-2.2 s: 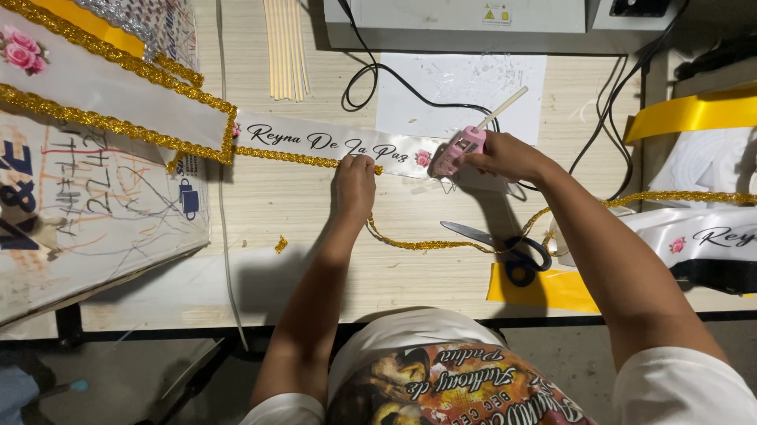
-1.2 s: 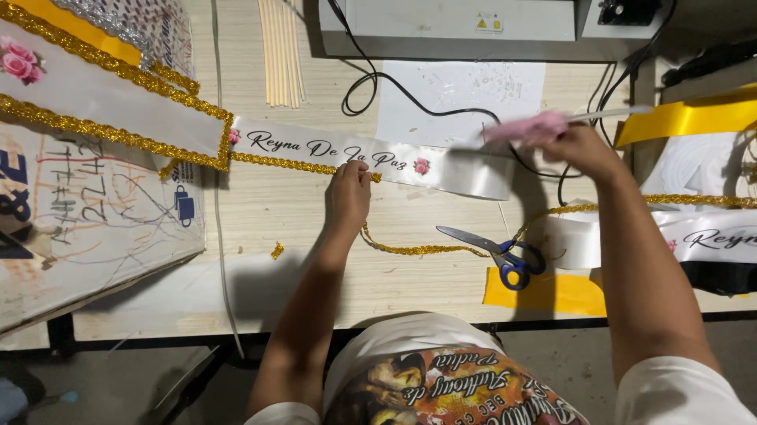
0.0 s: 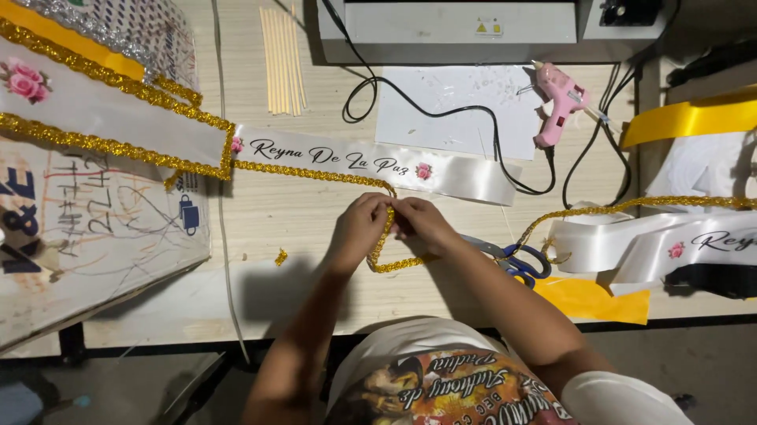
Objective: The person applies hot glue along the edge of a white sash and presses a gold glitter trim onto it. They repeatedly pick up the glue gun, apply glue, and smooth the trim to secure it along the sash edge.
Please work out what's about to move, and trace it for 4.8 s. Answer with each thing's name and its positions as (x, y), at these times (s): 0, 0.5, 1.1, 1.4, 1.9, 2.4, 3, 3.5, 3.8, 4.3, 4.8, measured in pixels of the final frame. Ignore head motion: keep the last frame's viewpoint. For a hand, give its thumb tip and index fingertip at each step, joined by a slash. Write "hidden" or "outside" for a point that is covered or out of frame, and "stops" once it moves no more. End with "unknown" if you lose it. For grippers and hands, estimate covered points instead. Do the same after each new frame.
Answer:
pink hot glue gun: (559, 98) (559, 98) (560, 94) (544, 89) (558, 82) stops
long gold glitter trim: (386, 230) (380, 227) (381, 214) (381, 211) (378, 208) (385, 214) (388, 216) (425, 197) (427, 192) stops
left hand: (386, 205)/(390, 199) (393, 203)/(387, 195) (393, 211)/(380, 199) (388, 208)/(381, 199) (383, 204)/(374, 195) (384, 198)/(388, 197) (378, 196)/(381, 181) stops
right hand: (399, 196)/(393, 210) (476, 177)/(474, 173) (550, 120)/(569, 114) (543, 111)/(566, 92) (561, 123)/(587, 107) (397, 205)/(385, 214) (397, 202)/(396, 207) (442, 201)/(441, 200) (450, 192)/(450, 191) stops

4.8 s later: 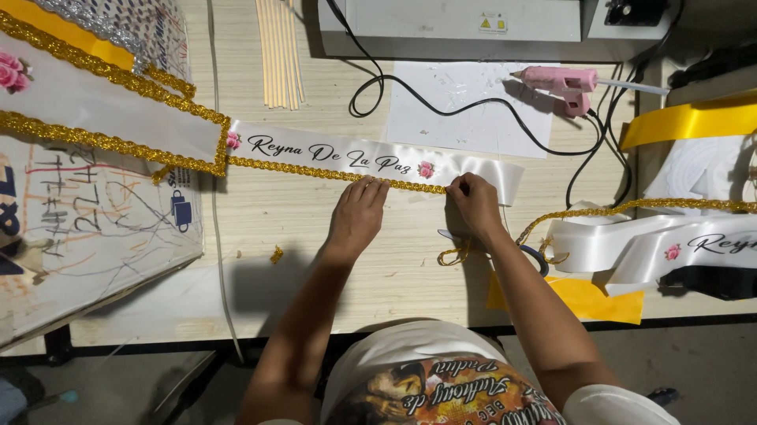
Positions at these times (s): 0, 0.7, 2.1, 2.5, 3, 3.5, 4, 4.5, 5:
left hand: (379, 199)/(385, 181) (397, 209)/(396, 184) (407, 212)/(404, 182) (407, 212)/(404, 181) (405, 211)/(402, 182) (405, 211)/(403, 183) (406, 210)/(406, 182) (405, 209)/(404, 182) (396, 206)/(401, 181)
right hand: (449, 188)/(456, 191) (445, 196)/(443, 187) (459, 199)/(458, 187) (465, 194)/(467, 180) (498, 165)/(519, 142) (512, 140)/(526, 122) (416, 207)/(420, 188) (444, 212)/(442, 190) (456, 209)/(455, 188)

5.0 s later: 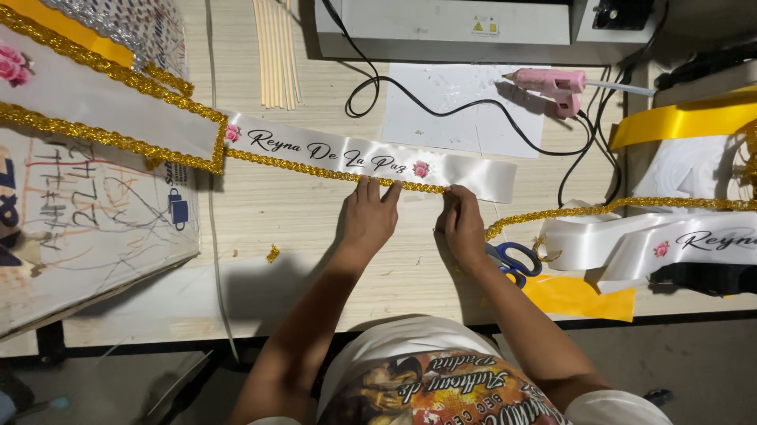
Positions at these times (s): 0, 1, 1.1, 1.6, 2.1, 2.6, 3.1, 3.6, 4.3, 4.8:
white satin sash printed "Reyna De La Paz": (376, 162) (376, 162) (376, 162) (376, 162) (377, 164) (382, 166) (386, 166) (384, 164) (357, 161) (361, 164)
left hand: (393, 206)/(398, 181) (389, 207)/(394, 183) (388, 206)/(395, 183) (384, 202)/(394, 184) (381, 200)/(393, 185) (356, 173)/(353, 170) (266, 160)/(234, 154) (252, 151)/(243, 152) (234, 147)/(211, 146) (384, 206)/(385, 198)
right hand: (452, 209)/(452, 188) (416, 211)/(420, 192) (422, 210)/(427, 192) (438, 214)/(440, 198) (454, 208)/(453, 195) (460, 210)/(458, 195) (481, 202)/(481, 192) (421, 208)/(423, 196) (493, 194)/(499, 197) (468, 205)/(477, 185)

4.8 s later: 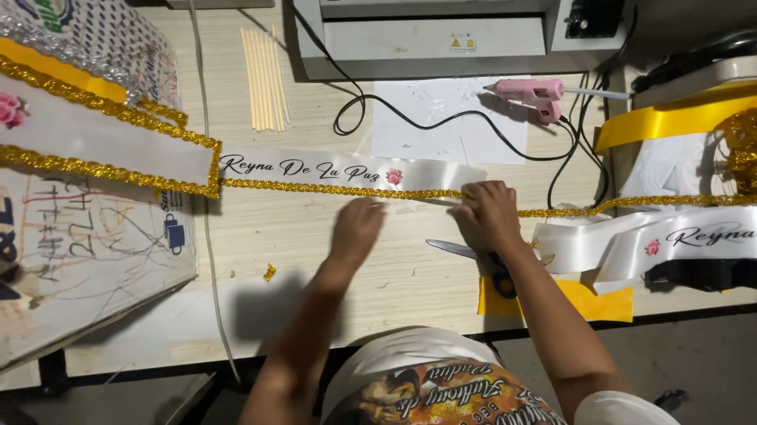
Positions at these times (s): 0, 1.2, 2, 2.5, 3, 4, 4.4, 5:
white satin sash printed "Reyna De La Paz": (350, 174) (355, 164) (343, 174) (326, 163) (324, 163) (324, 165) (330, 163) (336, 163)
long gold glitter trim: (409, 194) (415, 176) (400, 199) (390, 182) (389, 183) (389, 181) (394, 180) (398, 178)
left hand: (376, 214)/(376, 206) (385, 184)/(393, 171) (295, 175)/(275, 159) (281, 169)/(269, 155) (348, 178)/(328, 165) (346, 176)/(326, 165) (324, 185)/(320, 178) (323, 182)/(320, 176)
right hand: (459, 208)/(466, 188) (455, 188)/(456, 178) (464, 174)/(469, 173) (464, 167)/(472, 157) (366, 208)/(363, 188) (364, 210)/(360, 186) (382, 194)/(379, 174) (420, 174)/(418, 164)

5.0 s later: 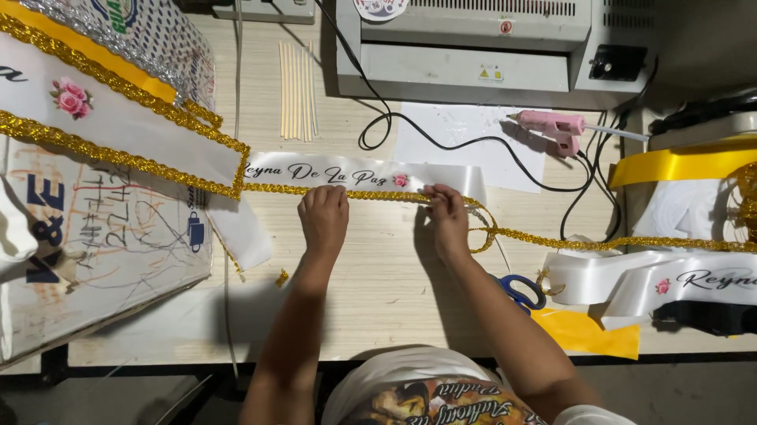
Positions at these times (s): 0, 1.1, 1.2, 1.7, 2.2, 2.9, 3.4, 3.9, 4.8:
white satin sash printed "Reyna De La Paz": (357, 177) (354, 175) (354, 175) (346, 168) (335, 167) (325, 171) (342, 178) (338, 170) (336, 172)
long gold glitter trim: (416, 197) (427, 199) (428, 200) (420, 210) (400, 220) (396, 244) (405, 205) (420, 204) (419, 203)
left hand: (343, 194)/(341, 188) (403, 212)/(412, 199) (402, 212)/(411, 200) (394, 187)/(389, 185) (404, 207)/(390, 198) (390, 203)/(385, 197) (394, 203)/(393, 203) (365, 186)/(368, 185) (338, 193)/(328, 188)
right hand: (438, 195)/(437, 186) (489, 212)/(496, 204) (498, 213)/(503, 205) (444, 250)/(441, 241) (390, 263)/(385, 248) (521, 219)/(536, 207) (394, 216)/(398, 209) (456, 222)/(453, 224) (465, 211)/(468, 216)

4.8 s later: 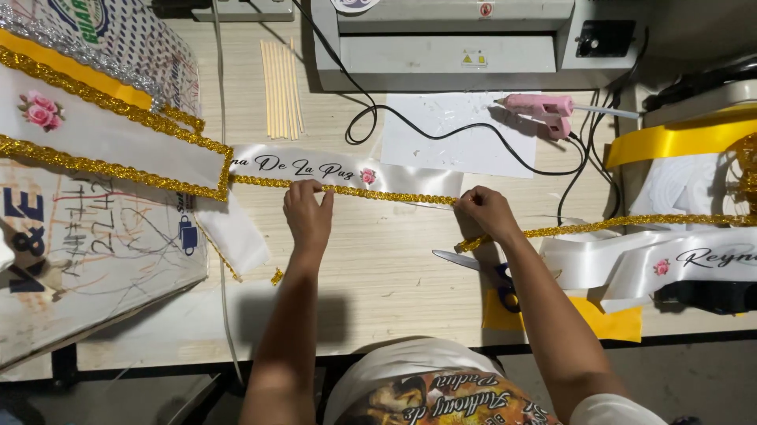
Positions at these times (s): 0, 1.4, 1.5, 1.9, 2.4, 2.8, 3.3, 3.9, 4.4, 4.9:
pink hot glue gun: (545, 110) (525, 100) (515, 100) (585, 100) (472, 158) (457, 162) (461, 159) (453, 165) (459, 155) (464, 151)
long gold glitter trim: (412, 197) (402, 211) (399, 211) (392, 203) (387, 197) (386, 194) (394, 193) (398, 194) (420, 196) (426, 200)
left hand: (330, 191)/(319, 187) (389, 216)/(395, 206) (389, 215)/(393, 208) (392, 204)/(379, 204) (379, 197)/(378, 189) (377, 194)/(369, 191) (392, 192)/(381, 184) (398, 202)/(395, 181) (421, 222)/(413, 195) (427, 227)/(421, 200)
right hand: (459, 202)/(463, 208) (532, 116)/(540, 110) (525, 117)/(530, 107) (567, 122)/(577, 101) (480, 170)/(480, 179) (462, 173)/(454, 172) (469, 168)/(463, 163) (456, 174)/(452, 175) (464, 162)/(458, 165) (469, 157)/(457, 156)

